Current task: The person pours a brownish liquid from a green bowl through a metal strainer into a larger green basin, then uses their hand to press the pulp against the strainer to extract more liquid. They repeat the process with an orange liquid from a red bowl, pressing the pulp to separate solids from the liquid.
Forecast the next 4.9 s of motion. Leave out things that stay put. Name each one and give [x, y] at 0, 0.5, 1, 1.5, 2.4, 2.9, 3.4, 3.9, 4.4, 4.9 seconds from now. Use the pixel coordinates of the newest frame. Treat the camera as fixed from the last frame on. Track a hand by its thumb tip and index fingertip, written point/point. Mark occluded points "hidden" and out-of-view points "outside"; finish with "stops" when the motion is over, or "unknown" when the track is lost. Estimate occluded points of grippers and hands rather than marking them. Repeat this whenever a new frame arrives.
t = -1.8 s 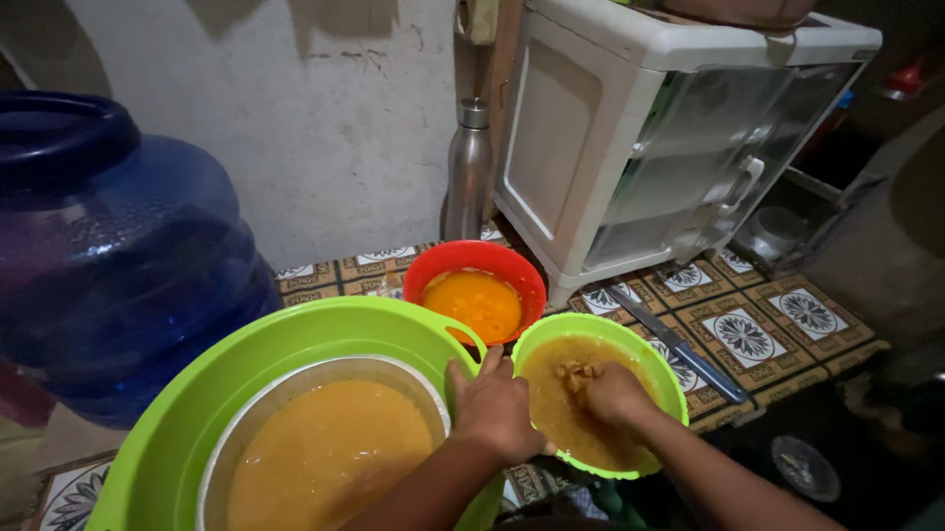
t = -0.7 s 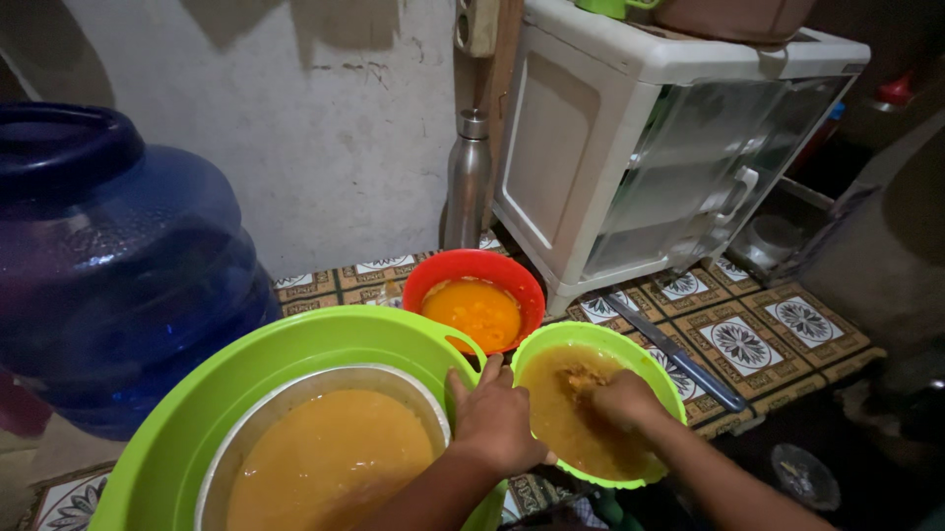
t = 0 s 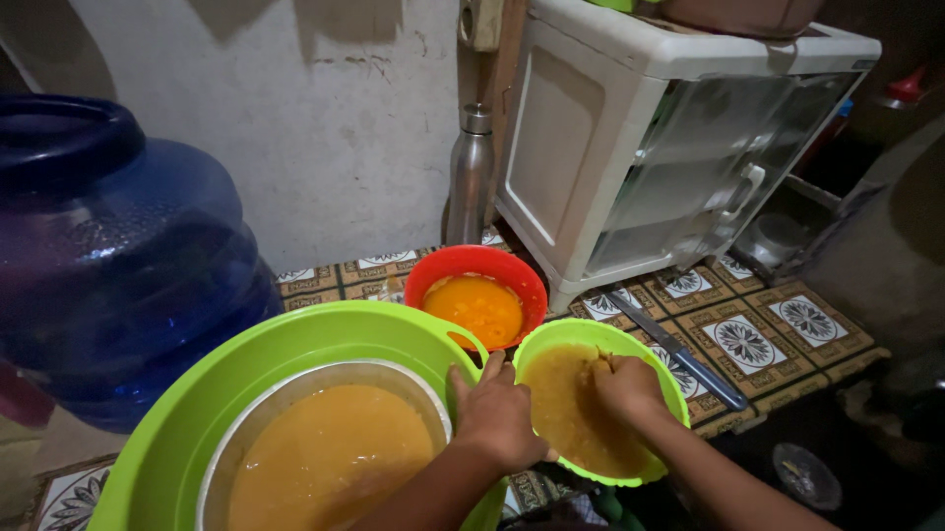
brown fruit pulp: [600, 366] hidden hidden hidden [595, 392] [588, 391] [589, 376] [591, 384] stops
right hand: [597, 364]/[602, 369] [551, 406]/[542, 379] [559, 450]/[568, 434] [572, 453]/[580, 448] [593, 383]/[584, 383] [592, 373]/[586, 388] [583, 390]/[584, 388] [587, 404]/[583, 388] [592, 393]/[605, 397] [596, 396]/[598, 386]

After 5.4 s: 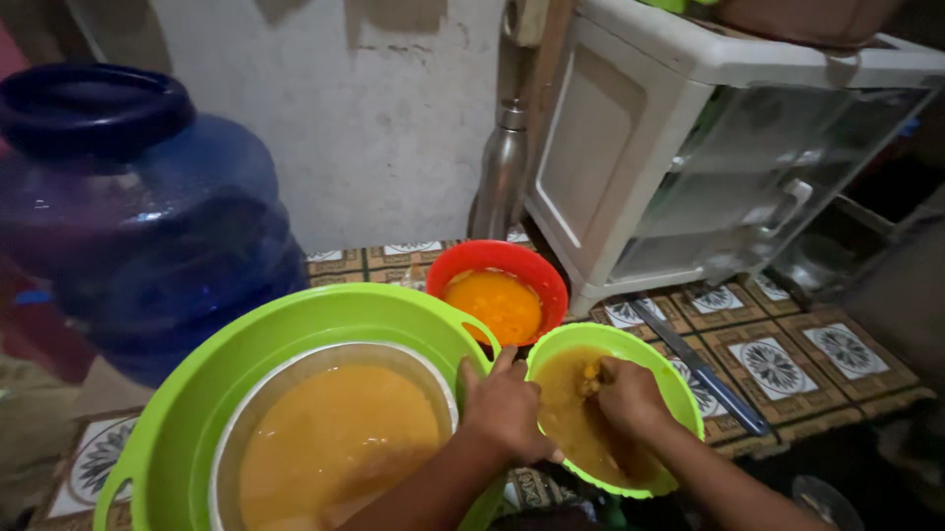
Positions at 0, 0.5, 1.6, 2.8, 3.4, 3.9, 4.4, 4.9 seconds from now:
right hand: [599, 391]/[597, 379] [560, 425]/[569, 387] [594, 383]/[579, 376] [598, 390]/[591, 385] [590, 402]/[584, 384] [591, 381]/[604, 400] [598, 392]/[609, 388] [609, 394]/[604, 385]

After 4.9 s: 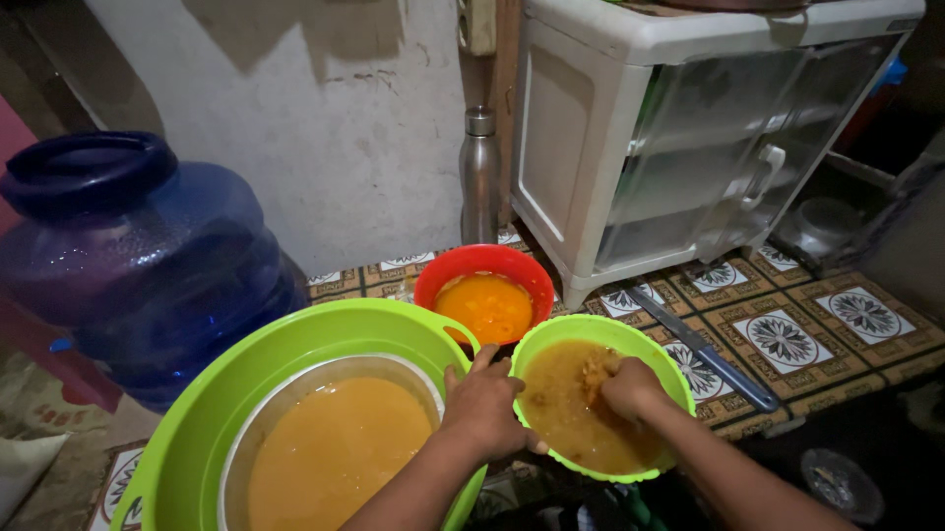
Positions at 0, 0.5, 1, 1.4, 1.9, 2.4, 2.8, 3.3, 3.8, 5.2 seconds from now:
brown fruit pulp: [596, 375] [548, 383] [557, 392] [565, 399] [574, 407] [586, 393] [591, 381] [588, 381] [572, 376] [582, 369]
right hand: [605, 384]/[602, 376] [544, 411]/[532, 372] [558, 434]/[568, 411] [588, 439]/[591, 428] [566, 428]/[545, 419] [586, 378]/[569, 375] [594, 373]/[591, 389] [587, 396]/[588, 388] [570, 379]/[587, 393] [587, 368]/[585, 358]

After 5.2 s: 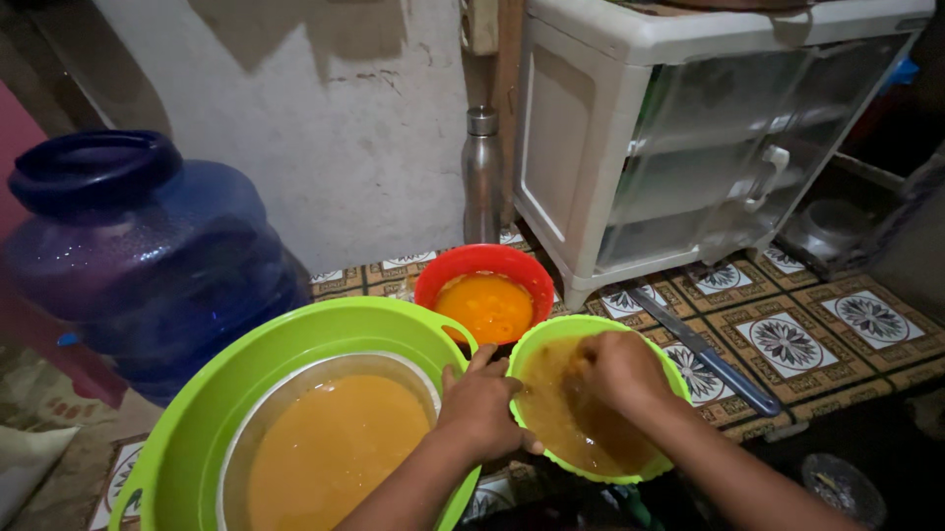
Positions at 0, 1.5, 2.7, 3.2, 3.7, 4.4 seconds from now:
round metal strainer: [332, 454] [340, 470] [338, 452] [324, 435] [331, 428] [357, 416]
left hand: [536, 456]/[525, 394] [277, 461]/[252, 453] [229, 461]/[229, 440] [210, 449]/[206, 424] [219, 440]/[210, 415] [249, 420]/[239, 397]
right hand: [583, 368]/[582, 359] [415, 440]/[415, 359] [437, 381]/[448, 356] [430, 347]/[437, 351] [443, 369]/[461, 366] [581, 432]/[561, 443]

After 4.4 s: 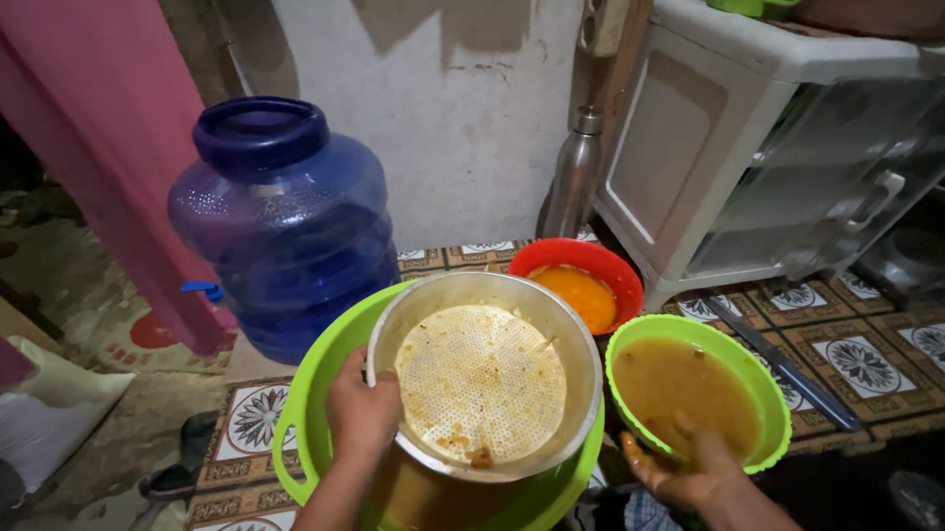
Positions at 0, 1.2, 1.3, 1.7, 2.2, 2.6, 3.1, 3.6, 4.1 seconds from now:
small green plastic bowl: [697, 395] [728, 347] [724, 337] [675, 288] [651, 280] [643, 278] [637, 275] [631, 275] [627, 273]
left hand: [387, 369]/[373, 348] [392, 372]/[380, 347] [394, 374]/[378, 348] [400, 385]/[383, 360] [403, 379]/[391, 351] [402, 383]/[390, 355] stops
right hand: [675, 417]/[650, 426] [741, 413]/[741, 388] [740, 404]/[738, 380] [709, 351]/[692, 343] [683, 335]/[674, 324] [678, 334]/[672, 327] [670, 333]/[669, 324] [669, 331]/[677, 327] [663, 326]/[662, 318]

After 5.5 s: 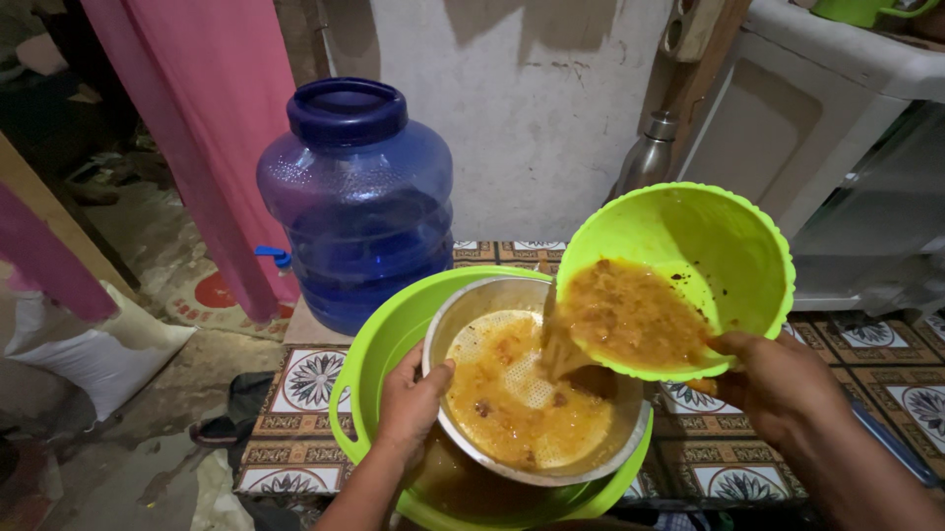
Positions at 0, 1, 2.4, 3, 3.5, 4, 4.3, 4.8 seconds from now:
small green plastic bowl: [676, 280] [644, 284] [597, 289] [597, 292] [599, 293] [601, 294] [681, 271] [785, 365]
brown fruit pulp: [620, 313] [580, 348] [533, 394] [532, 395] [533, 395] [534, 394] [533, 391] [535, 387]
right hand: [717, 337]/[717, 331] [699, 340]/[710, 313] [687, 348]/[690, 275] [687, 349]/[694, 274] [686, 347]/[695, 277] [691, 346]/[695, 280] [713, 348]/[716, 342] [764, 411]/[745, 395]

